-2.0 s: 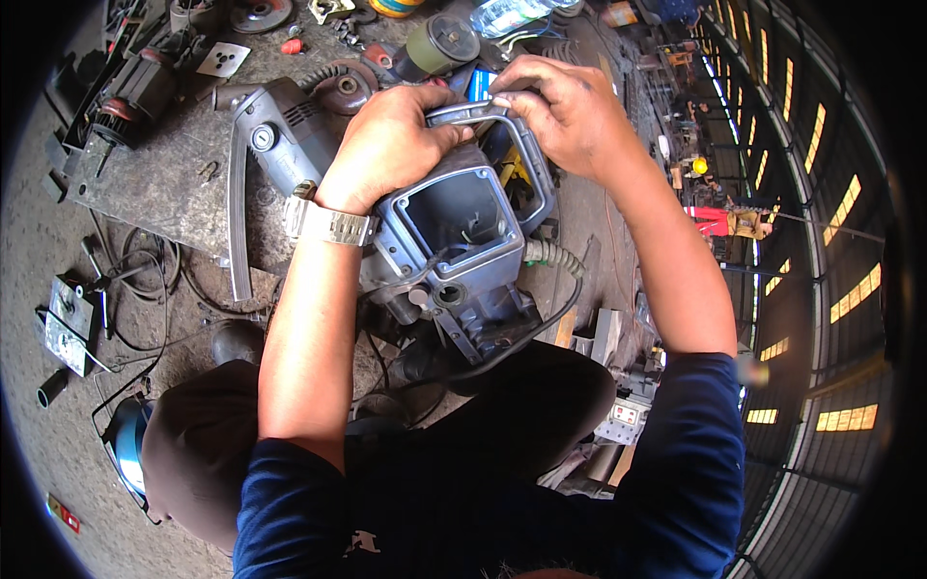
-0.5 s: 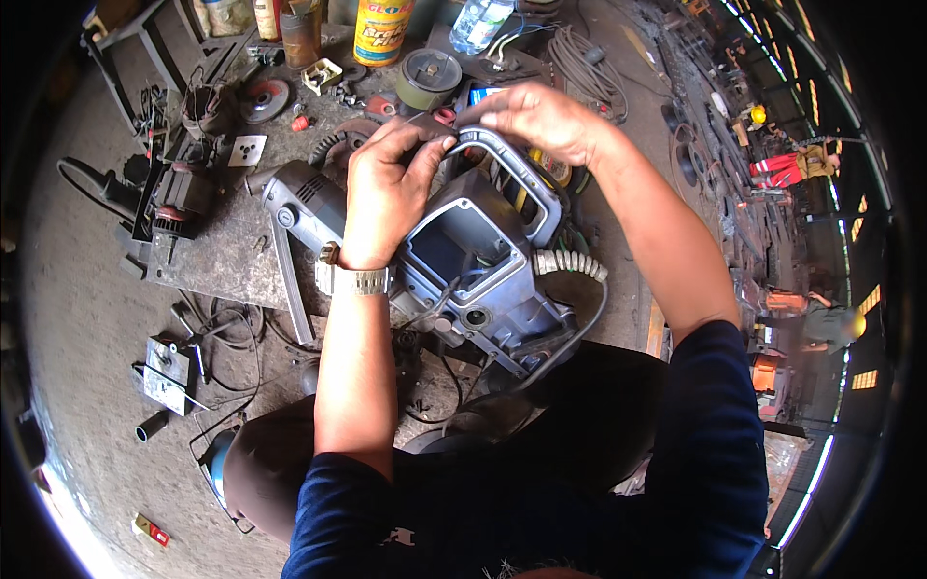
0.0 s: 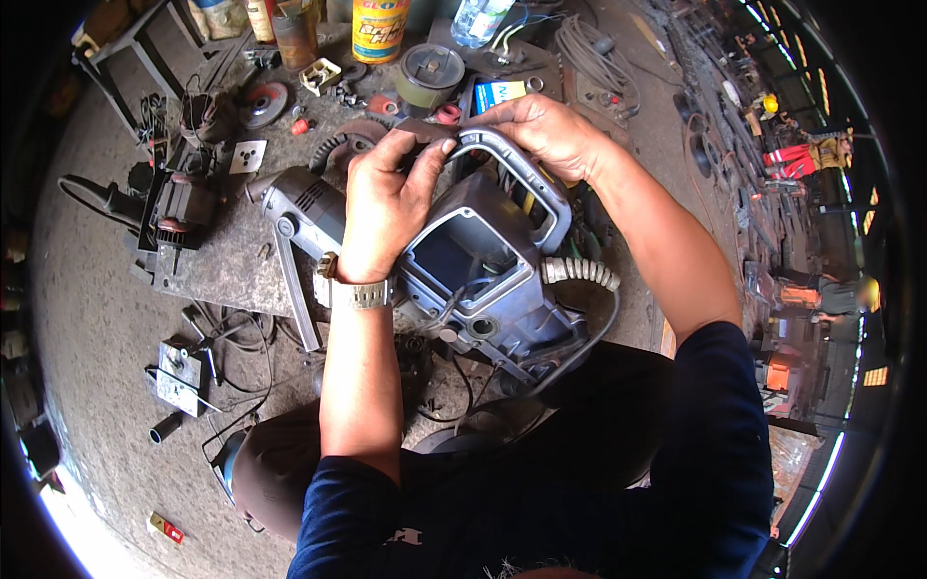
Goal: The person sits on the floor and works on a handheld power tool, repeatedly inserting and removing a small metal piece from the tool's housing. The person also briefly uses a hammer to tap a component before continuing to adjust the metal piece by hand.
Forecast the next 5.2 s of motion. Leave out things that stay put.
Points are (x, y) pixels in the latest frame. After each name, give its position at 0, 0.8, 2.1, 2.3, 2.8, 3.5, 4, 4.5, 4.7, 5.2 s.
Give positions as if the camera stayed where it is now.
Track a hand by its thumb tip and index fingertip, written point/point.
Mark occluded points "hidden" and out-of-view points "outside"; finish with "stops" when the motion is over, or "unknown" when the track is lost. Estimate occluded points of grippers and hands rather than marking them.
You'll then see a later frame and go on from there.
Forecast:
thin flat metal blade: (424, 130) (417, 131) (416, 124) (420, 122) (380, 125) (371, 141) (415, 191) hidden hidden hidden
left hand: (446, 150)/(439, 144) (448, 145)/(442, 133) (451, 144)/(439, 154) (452, 143)/(451, 143) (427, 137)/(428, 132) (399, 137)/(401, 130) (436, 186)/(443, 166) (446, 206)/(457, 175) stops
right hand: (481, 131)/(458, 129) (478, 140)/(455, 130) (483, 146)/(476, 129) (486, 149)/(474, 127) (495, 147)/(493, 134) (498, 146)/(498, 136) (499, 145)/(495, 134) (494, 149)/(484, 132) stops

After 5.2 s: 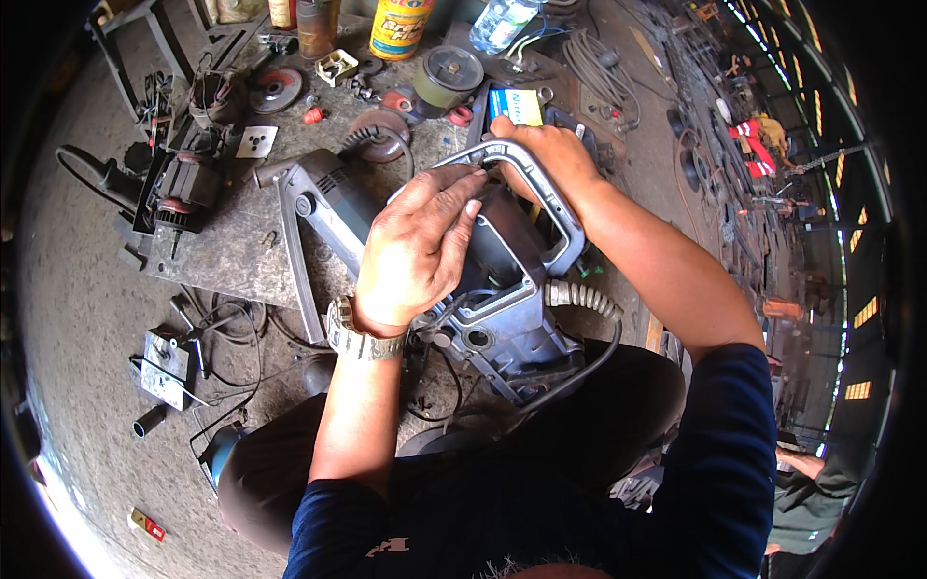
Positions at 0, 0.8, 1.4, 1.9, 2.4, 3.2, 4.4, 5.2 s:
left hand: (470, 206)/(484, 177) (470, 210)/(483, 180) (458, 212)/(475, 181) (445, 194)/(455, 167) (446, 220)/(470, 174) (439, 163)/(440, 152) (464, 115)/(455, 142) (492, 141)/(465, 119)
right hand: (506, 158)/(497, 135) (504, 159)/(496, 140) (497, 158)/(491, 140) (496, 156)/(490, 139) (490, 163)/(485, 130) (491, 153)/(487, 134) (509, 132)/(482, 100) (524, 112)/(524, 106)

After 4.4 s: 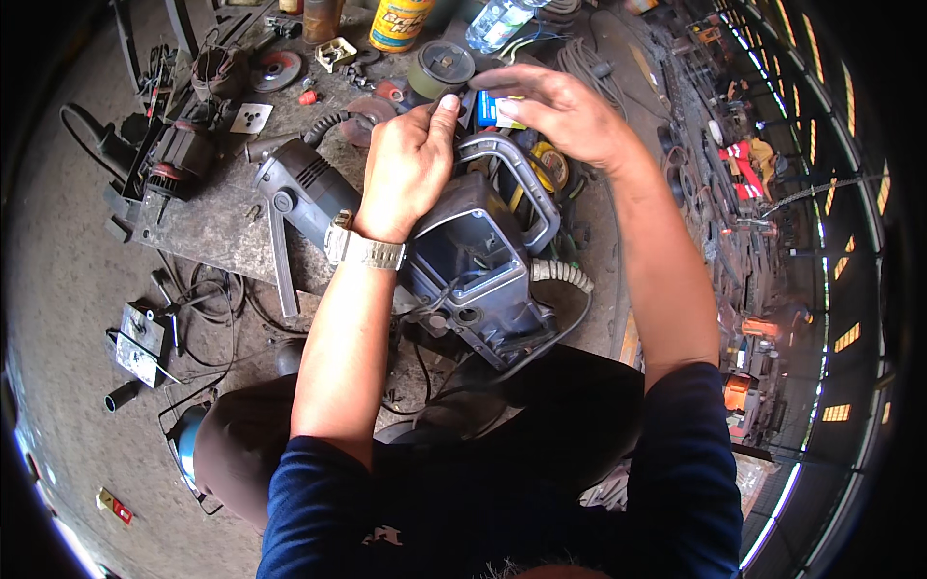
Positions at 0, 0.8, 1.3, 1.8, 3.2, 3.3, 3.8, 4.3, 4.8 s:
thin flat metal blade: (495, 93) hidden hidden hidden hidden hidden hidden (644, 140) (667, 168)
grey power tool with loop handle: (440, 255) (443, 241) (439, 218) (455, 208) (452, 231) (457, 233) (450, 226) (448, 236) (468, 265)
left hand: (453, 102)/(443, 129) (478, 129)/(454, 108) (485, 153)/(453, 128) (483, 148)/(452, 125) (494, 150)/(465, 127) (498, 156)/(462, 126) (500, 152)/(470, 129) (505, 132)/(514, 99) (611, 199)/(607, 200)
right hand: (495, 122)/(472, 91) (511, 106)/(512, 101) (532, 125)/(529, 117) (546, 123)/(535, 117) (540, 129)/(540, 110) (538, 128)/(543, 109) (558, 134)/(550, 114) (660, 129)/(640, 118) (683, 156)/(659, 139)

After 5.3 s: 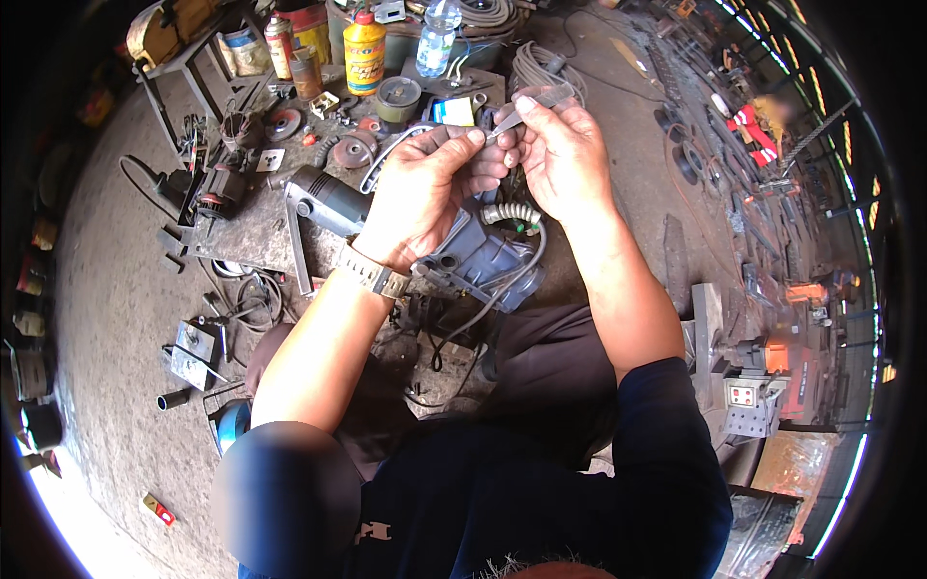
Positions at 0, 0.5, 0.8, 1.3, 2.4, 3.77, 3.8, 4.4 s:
thin flat metal blade: (527, 110) (547, 108) (543, 109) (528, 114) hidden (459, 151) (459, 148) (443, 125)
left hand: (472, 133)/(491, 139) (471, 136)/(488, 138) (473, 139)/(489, 138) (474, 144)/(481, 146) (608, 53)/(577, 47) (430, 151)/(408, 136) (429, 152)/(407, 137) (429, 150)/(415, 137)
right hand: (527, 99)/(519, 95) (545, 99)/(534, 93) (545, 102)/(535, 95) (522, 109)/(514, 105) (569, 115)/(560, 103) (451, 152)/(445, 140) (450, 152)/(444, 140) (446, 129)/(438, 120)

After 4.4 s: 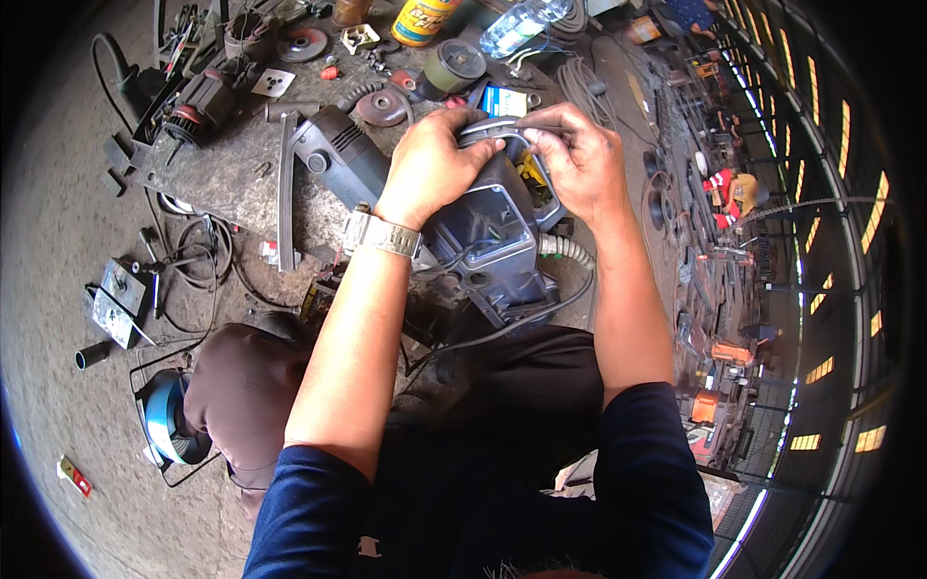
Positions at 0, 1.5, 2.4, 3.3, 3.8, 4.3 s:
thin flat metal blade: (533, 127) (531, 127) (515, 108) (522, 130) (526, 142) (535, 112)
right hand: (535, 133)/(530, 120) (528, 138)/(525, 123) (511, 116)/(503, 100) (518, 146)/(503, 130) (523, 146)/(519, 132) (523, 121)/(523, 115)

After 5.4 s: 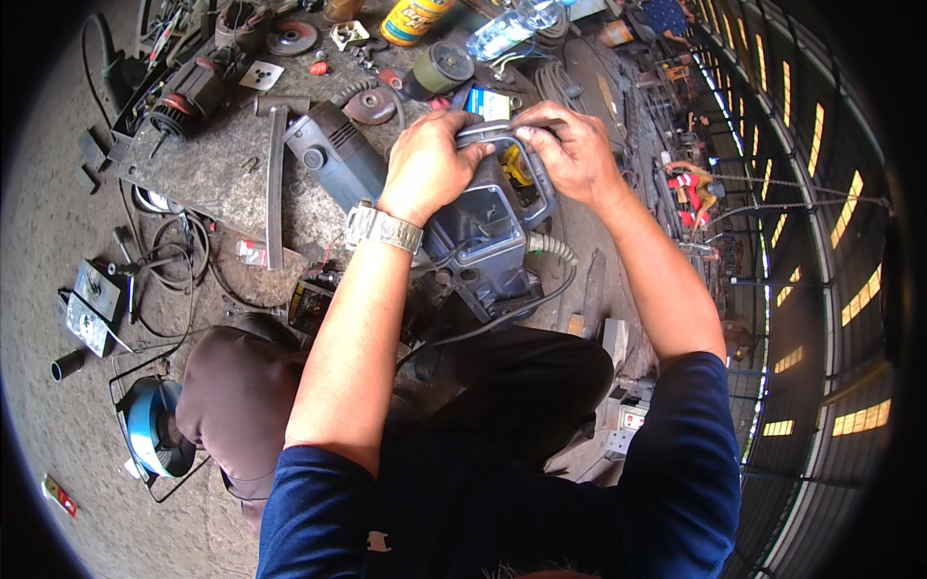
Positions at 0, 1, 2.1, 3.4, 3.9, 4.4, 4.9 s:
thin flat metal blade: (536, 124) (509, 126) (527, 136) (541, 125) (505, 128) (498, 130) (516, 131)
right hand: (521, 130)/(520, 122) (508, 139)/(494, 120) (511, 143)/(508, 133) (521, 130)/(514, 129) (503, 135)/(500, 123) (503, 141)/(490, 132) (521, 168)/(506, 155)

